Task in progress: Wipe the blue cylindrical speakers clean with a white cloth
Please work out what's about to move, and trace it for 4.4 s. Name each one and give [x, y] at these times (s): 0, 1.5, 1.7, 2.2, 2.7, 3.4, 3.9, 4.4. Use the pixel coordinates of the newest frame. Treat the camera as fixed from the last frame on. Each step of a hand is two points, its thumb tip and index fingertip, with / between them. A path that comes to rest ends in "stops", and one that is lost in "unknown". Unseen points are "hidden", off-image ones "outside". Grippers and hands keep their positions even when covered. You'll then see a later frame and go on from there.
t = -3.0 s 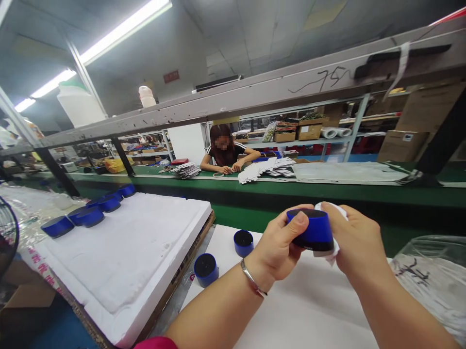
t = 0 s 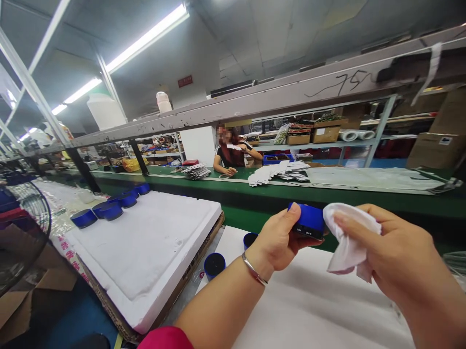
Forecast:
blue cylindrical speaker: [307, 221] [306, 225] [306, 225] [305, 225] [304, 224] [303, 226] [327, 236] [298, 219]
white cloth: [349, 238] [336, 244] [336, 244] [337, 243] [335, 242] [334, 232] [359, 238] [321, 241]
left hand: [307, 194]/[311, 215] [318, 199]/[308, 222] [316, 200]/[308, 222] [317, 199]/[307, 221] [317, 200]/[307, 221] [326, 208]/[313, 223] [317, 203]/[331, 231] [309, 194]/[298, 218]
right hand: [328, 207]/[338, 224] [307, 227]/[321, 228] [307, 226]/[323, 229] [308, 227]/[321, 226] [307, 223]/[319, 223] [322, 210]/[330, 228] [362, 204]/[362, 226] [305, 222]/[305, 226]

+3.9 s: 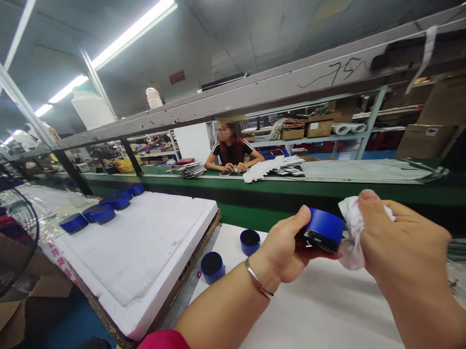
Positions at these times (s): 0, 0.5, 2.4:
blue cylindrical speaker: [323, 230] [294, 215] [310, 222]
white cloth: [355, 231] [317, 236] [354, 225]
left hand: [313, 198]/[327, 225] [304, 189]/[293, 214] [310, 198]/[312, 206]
right hand: [357, 197]/[357, 219] [301, 217]/[300, 222] [348, 195]/[355, 203]

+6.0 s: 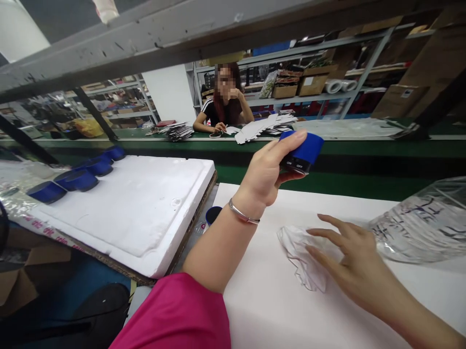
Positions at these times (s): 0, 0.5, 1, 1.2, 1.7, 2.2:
blue cylindrical speaker: [301, 151] [303, 156] [306, 161] [304, 165] [308, 172] [312, 172]
white cloth: [303, 256] [344, 198] [342, 171] [339, 177] [342, 181] [351, 182]
left hand: [303, 127]/[300, 134] [305, 134]/[306, 145] [327, 134]/[308, 149] [327, 135]/[308, 154] [322, 138]/[311, 166] [320, 136]/[310, 165]
right hand: [312, 244]/[310, 236] [322, 183]/[341, 191] [324, 168]/[333, 154] [331, 166]/[326, 168] [335, 169]/[332, 171] [329, 167]/[330, 172]

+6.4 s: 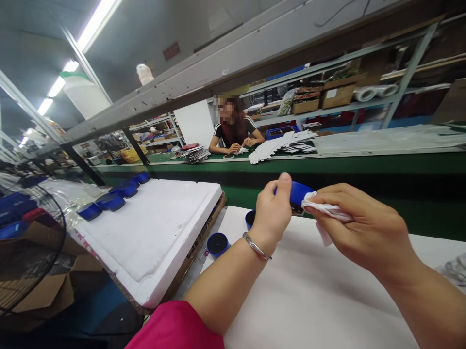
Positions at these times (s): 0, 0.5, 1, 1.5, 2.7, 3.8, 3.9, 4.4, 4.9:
white cloth: [324, 212] [336, 211] [321, 211] [349, 209] [359, 208] [346, 213] [334, 216] [354, 210] [336, 204]
right hand: [309, 203]/[306, 206] [322, 194]/[320, 194] [307, 201]/[302, 206] [332, 188]/[338, 189] [347, 177]/[348, 184] [332, 193]/[328, 197] [324, 197]/[321, 200] [339, 186]/[340, 186] [325, 196]/[319, 195]

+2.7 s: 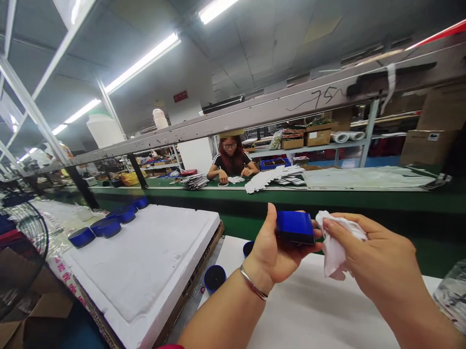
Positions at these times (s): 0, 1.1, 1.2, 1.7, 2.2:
blue cylindrical speaker: [294, 227] [289, 225] [282, 221] [291, 223] [296, 230]
white cloth: [338, 242] [325, 246] [316, 248] [334, 244] [318, 238]
left hand: [269, 205]/[303, 214] [286, 203]/[290, 207] [286, 201]/[289, 208] [274, 194]/[296, 211] [273, 209]/[303, 218]
right hand: [324, 215]/[328, 219] [313, 228]/[310, 232] [306, 231]/[304, 234] [320, 221]/[321, 221] [308, 230]/[303, 229]

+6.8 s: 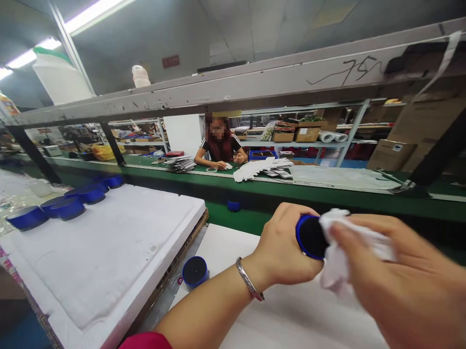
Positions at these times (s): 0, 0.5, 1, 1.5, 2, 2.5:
blue cylindrical speaker: [312, 237] [304, 232] [302, 231] [289, 218] [295, 219] [300, 226]
white cloth: [344, 246] [327, 249] [333, 255] [333, 253] [327, 261] [328, 268]
left hand: [324, 258]/[316, 221] [314, 249]/[309, 215] [307, 249]/[308, 216] [291, 235]/[291, 200] [304, 233]/[298, 201] [297, 229]/[307, 211]
right hand: [337, 218]/[343, 219] [315, 234]/[308, 234] [319, 226]/[322, 228] [315, 229]/[316, 239] [309, 225]/[312, 229] [320, 233]/[317, 240]

